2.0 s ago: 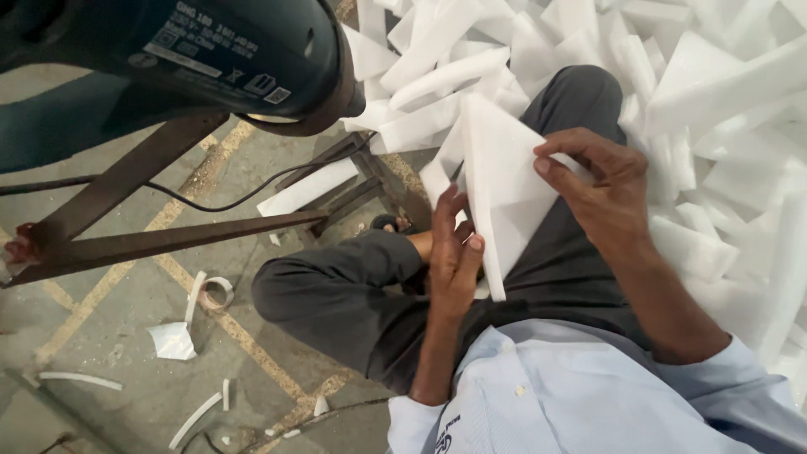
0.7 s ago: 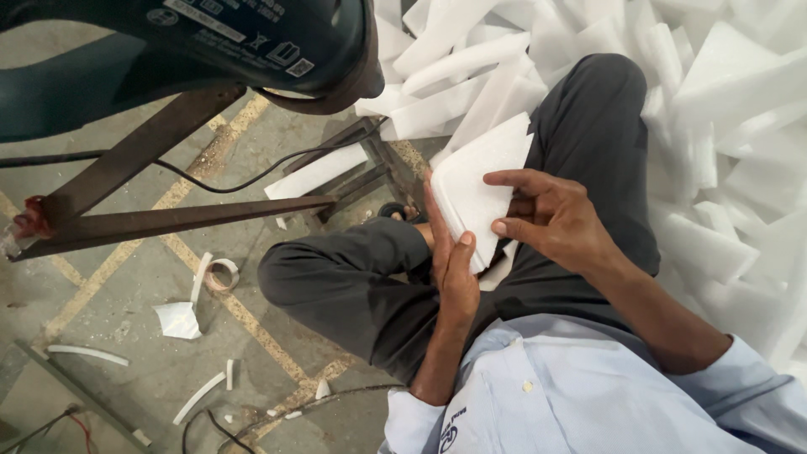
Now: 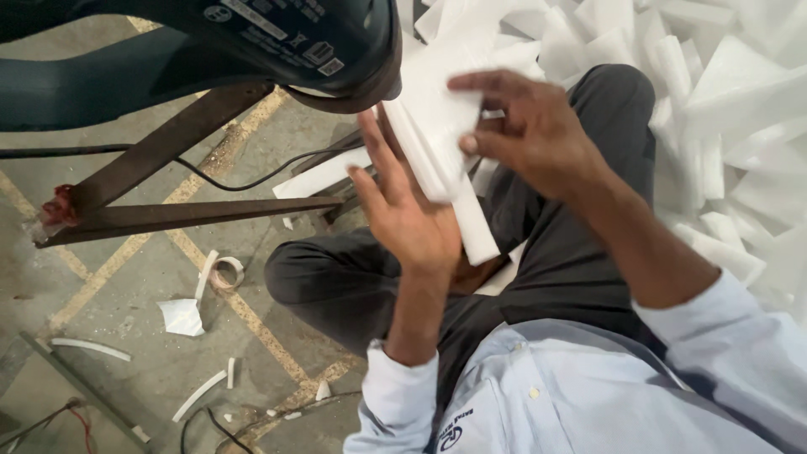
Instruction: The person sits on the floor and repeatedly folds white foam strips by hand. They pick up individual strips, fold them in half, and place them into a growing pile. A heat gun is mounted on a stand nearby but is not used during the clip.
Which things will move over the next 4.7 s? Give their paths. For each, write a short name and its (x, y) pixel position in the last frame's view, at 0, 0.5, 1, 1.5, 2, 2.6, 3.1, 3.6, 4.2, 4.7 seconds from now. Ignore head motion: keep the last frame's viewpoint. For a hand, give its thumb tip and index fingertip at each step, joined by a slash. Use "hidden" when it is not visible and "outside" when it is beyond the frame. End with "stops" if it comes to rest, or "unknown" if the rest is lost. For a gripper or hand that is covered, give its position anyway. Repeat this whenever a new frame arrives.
white foam triangle: (439, 116) (424, 92) (456, 136) (482, 220) (466, 106) (481, 205) (465, 208) (468, 197) (470, 191) (461, 174)
left hand: (346, 171)/(373, 107) (346, 111)/(359, 64) (442, 167)/(422, 137) (440, 214)/(450, 201) (338, 112)/(407, 96) (408, 196)/(430, 198) (434, 209)/(436, 189) (447, 217)/(425, 192) (474, 233)/(423, 192) (412, 230)/(414, 173)
right hand: (463, 149)/(458, 90) (427, 90)/(427, 35) (462, 170)/(457, 127) (538, 249)/(500, 203) (516, 157)/(518, 93) (526, 233)/(516, 191) (530, 215)/(515, 175) (503, 227)/(496, 205) (495, 228)/(489, 204) (494, 225)/(482, 178)

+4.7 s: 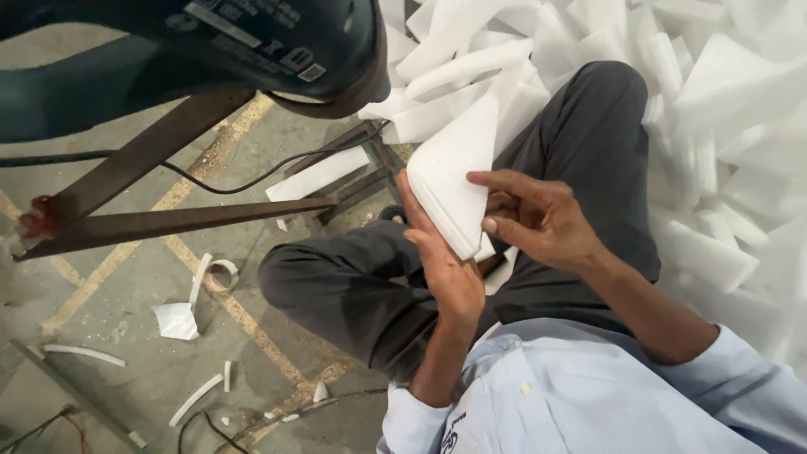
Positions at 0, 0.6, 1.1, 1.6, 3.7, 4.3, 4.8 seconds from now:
white foam triangle: (451, 174) (397, 92) (445, 114) (482, 224) hidden hidden hidden
left hand: (403, 233)/(404, 174) (294, 129)/(316, 60) (382, 163)/(403, 116) (430, 217)/(444, 204) (271, 276)/(267, 252) (383, 239)/(370, 232) (285, 222)/(248, 224)
right hand: (486, 225)/(473, 177) (436, 72)/(405, 42) (443, 177)/(439, 122) (534, 232)/(511, 178) (694, 113)/(747, 41) (757, 145)/outside outside

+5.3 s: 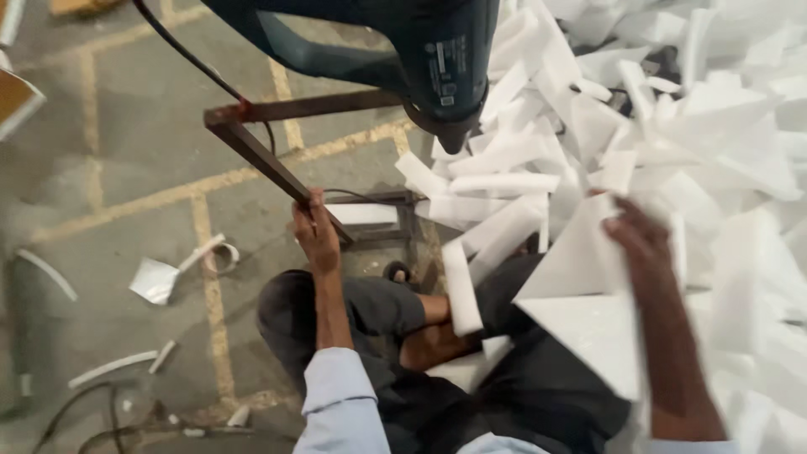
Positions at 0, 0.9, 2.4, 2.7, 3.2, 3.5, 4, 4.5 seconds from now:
white foam triangle: (583, 255) (477, 263) (481, 254) (478, 253) (476, 236) (477, 162) (480, 188) (510, 245)
left hand: (316, 206)/(323, 205) (403, 285)/(395, 262) (456, 276)/(445, 234) (462, 282)/(445, 231) (408, 242)/(441, 210) (386, 170)/(431, 141) (422, 208)/(443, 180) (457, 253)/(479, 231)
right hand: (612, 231)/(611, 206) (534, 306)/(555, 295) (479, 286)/(487, 262) (482, 295)/(485, 260) (485, 260)/(488, 228) (482, 181)/(487, 151) (473, 216)/(485, 186) (496, 274)/(508, 247)

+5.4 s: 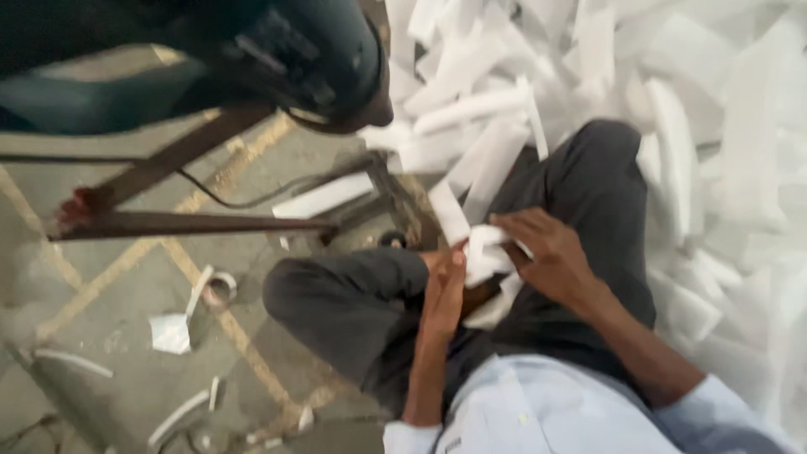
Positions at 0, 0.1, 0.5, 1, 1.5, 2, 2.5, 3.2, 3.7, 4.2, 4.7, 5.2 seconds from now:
white foam triangle: (487, 252) (486, 243) (428, 180) (530, 275) (602, 277) (610, 267) (548, 257) (472, 243) (471, 241) (468, 226) (465, 179) (463, 173)
teal heat gun on metal stand: (252, 38) (252, 38) (252, 38) (252, 38) (268, 19) (215, 35) (204, 35) (242, 64) stops
left hand: (452, 253)/(462, 242) (444, 250)/(449, 250) (300, 333)/(241, 232) (156, 243)/(71, 220) (145, 201)/(137, 163) (152, 208)/(150, 209) (143, 222)/(147, 221) (279, 303)/(211, 289) (459, 260)/(433, 220) (451, 232)/(437, 205) (445, 230)/(413, 189) (465, 225)/(415, 184)
right hand: (501, 243)/(493, 218) (490, 234)/(487, 206) (438, 158)/(435, 130) (522, 247)/(514, 225) (606, 253)/(593, 230) (611, 242)/(596, 223) (555, 232)/(543, 214) (480, 232)/(484, 173) (483, 216)/(486, 175) (490, 225)/(483, 201) (483, 207)/(486, 188) (485, 205)/(482, 176)

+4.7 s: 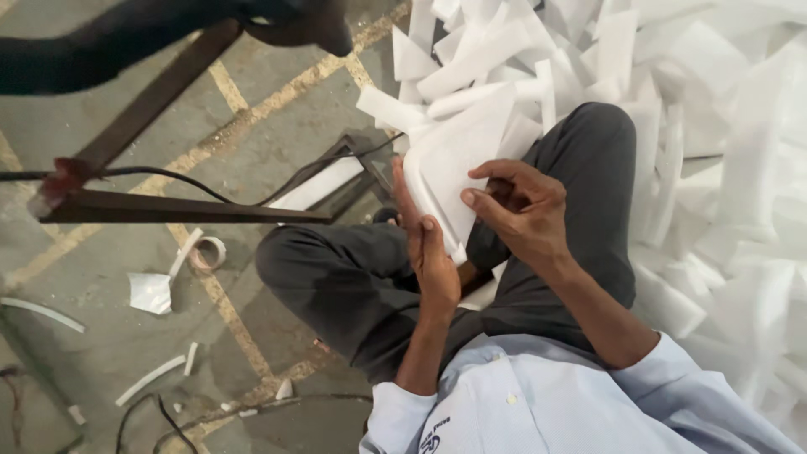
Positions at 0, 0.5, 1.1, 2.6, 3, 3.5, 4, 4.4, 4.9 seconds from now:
white foam triangle: (454, 164) (452, 157) (449, 168) (457, 122) (412, 32) (469, 147) (622, 161) (587, 179) (565, 170)
teal heat gun on metal stand: (214, 13) (214, 13) (214, 13) (214, 13) (214, 13) (214, 13) (214, 13) outside outside
left hand: (428, 214)/(399, 169) (450, 212)/(401, 164) (406, 213)/(403, 169) (407, 165)/(416, 130) (332, 115)/(361, 64) (448, 196)/(421, 174) (67, 270)/(5, 214) (102, 60)/(124, 98) (80, 51)/(111, 84)
right hand: (469, 194)/(475, 176) (472, 193)/(472, 162) (466, 203)/(465, 164) (461, 155)/(461, 118) (414, 61)/(421, 20) (465, 178)/(473, 149) (655, 167)/(649, 156) (607, 194)/(609, 181) (591, 193)/(588, 183)

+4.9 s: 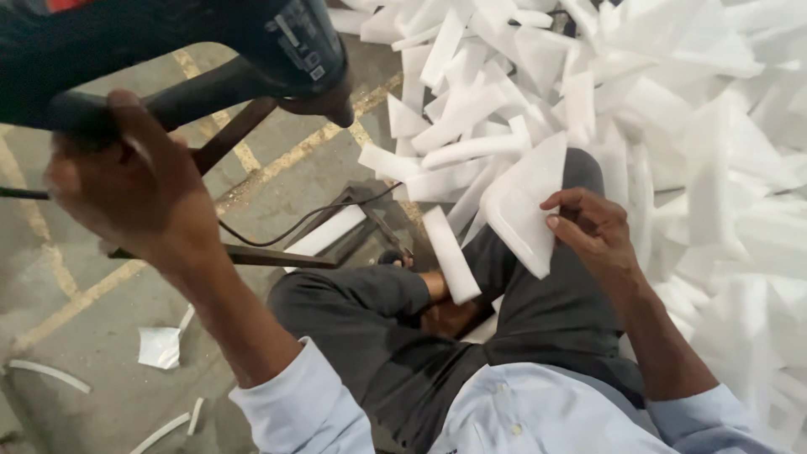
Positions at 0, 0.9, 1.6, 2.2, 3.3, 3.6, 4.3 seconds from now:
white foam triangle: (527, 204) (506, 228) hidden hidden hidden hidden hidden
teal heat gun on metal stand: (189, 25) (172, 36) (205, 48) (168, 86) (183, 40) (226, 36) (271, 61)
curved white foam strip: (473, 149) (473, 149) (473, 149) (473, 149) (473, 149) (473, 149) (490, 140)
left hand: (131, 118)/(148, 142) (109, 132)/(87, 133) (146, 110)/(173, 165) (153, 140)/(155, 152) (164, 141)/(171, 154) (195, 152)/(160, 142) unknown
right hand: (552, 223)/(548, 215) (526, 224)/(502, 215) (505, 68)/(495, 61) (288, 280)/(283, 271) (310, 283)/(307, 252) (459, 241)/(456, 227) (533, 157)/(535, 127)

